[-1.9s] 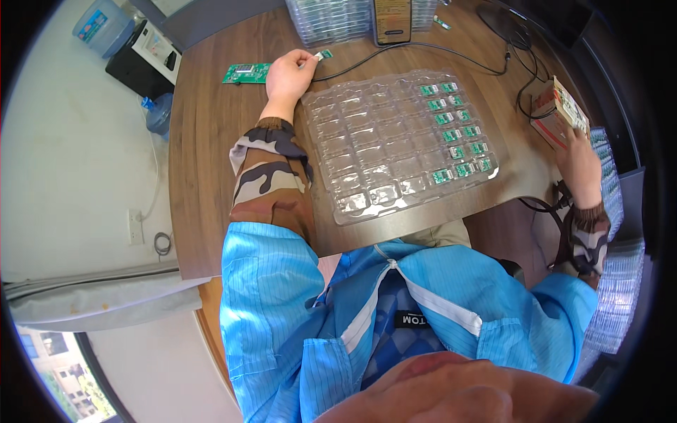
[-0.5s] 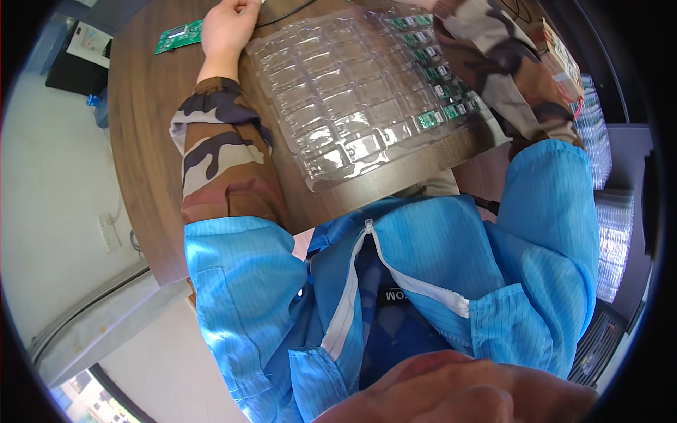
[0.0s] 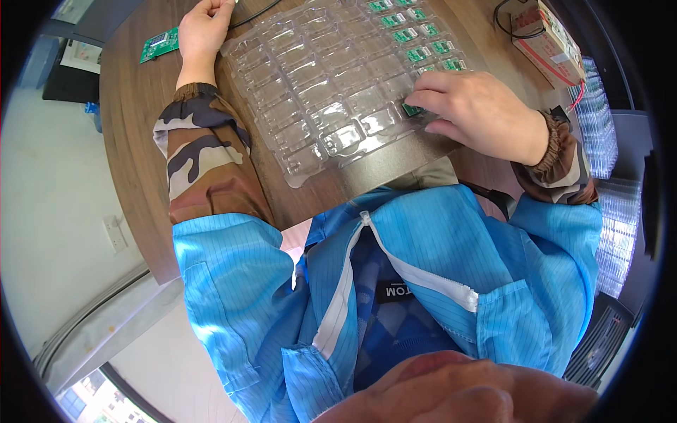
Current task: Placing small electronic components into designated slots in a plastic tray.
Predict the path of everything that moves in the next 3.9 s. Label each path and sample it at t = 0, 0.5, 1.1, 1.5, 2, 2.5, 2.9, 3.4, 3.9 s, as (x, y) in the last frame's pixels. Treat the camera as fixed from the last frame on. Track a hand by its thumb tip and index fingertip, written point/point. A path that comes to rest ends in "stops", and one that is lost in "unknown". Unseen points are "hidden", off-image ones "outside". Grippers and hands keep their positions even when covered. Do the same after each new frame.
small green circuit board with white socket: (413, 108) (427, 110) (318, 8) outside outside outside outside outside outside
right hand: (437, 124)/(424, 104) (432, 127)/(424, 104) (410, 86)/(406, 80) outside outside outside outside (373, 25)/(379, 22) (553, 121)/(553, 112)

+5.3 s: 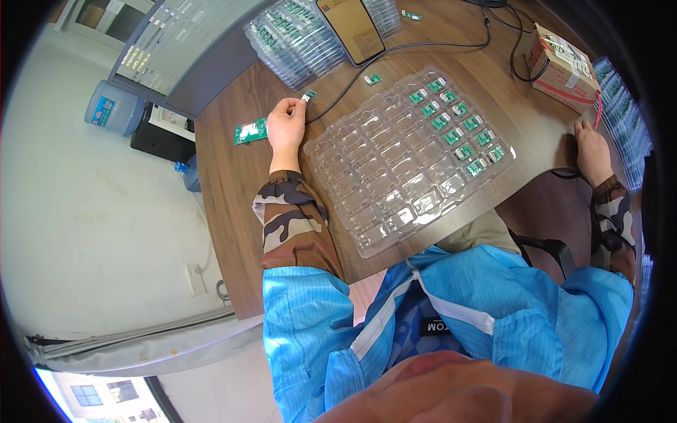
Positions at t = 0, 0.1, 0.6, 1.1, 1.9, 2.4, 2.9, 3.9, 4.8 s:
small green circuit board with white socket: (372, 79) (372, 79) (372, 79) (372, 79) (372, 79) (454, 63) (549, 62) (632, 126) hidden
small green circuit board with white socket: (309, 95) (308, 95) (309, 98) (308, 101) (309, 97) (314, 97) (297, 102) (288, 107) (312, 94)
white test cable plug: (304, 99) (303, 99) (304, 102) (304, 105) (305, 101) (309, 101) (294, 105) (285, 112) (307, 99)
left hand: (303, 101)/(299, 104) (302, 101)/(298, 104) (302, 104)/(298, 108) (301, 108)/(298, 112) (302, 103)/(299, 107) (306, 105)/(302, 107) (292, 106)/(289, 109) (282, 110)/(281, 113) (305, 101)/(301, 104)
right hand: (586, 144)/(581, 131) (585, 145)/(580, 132) (589, 146)/(587, 132) (388, 40)/(380, 16) (382, 63)/(383, 63) (378, 82)/(379, 77) (557, 74)/(552, 66) (633, 125)/(633, 124) (468, 62)/(464, 57)

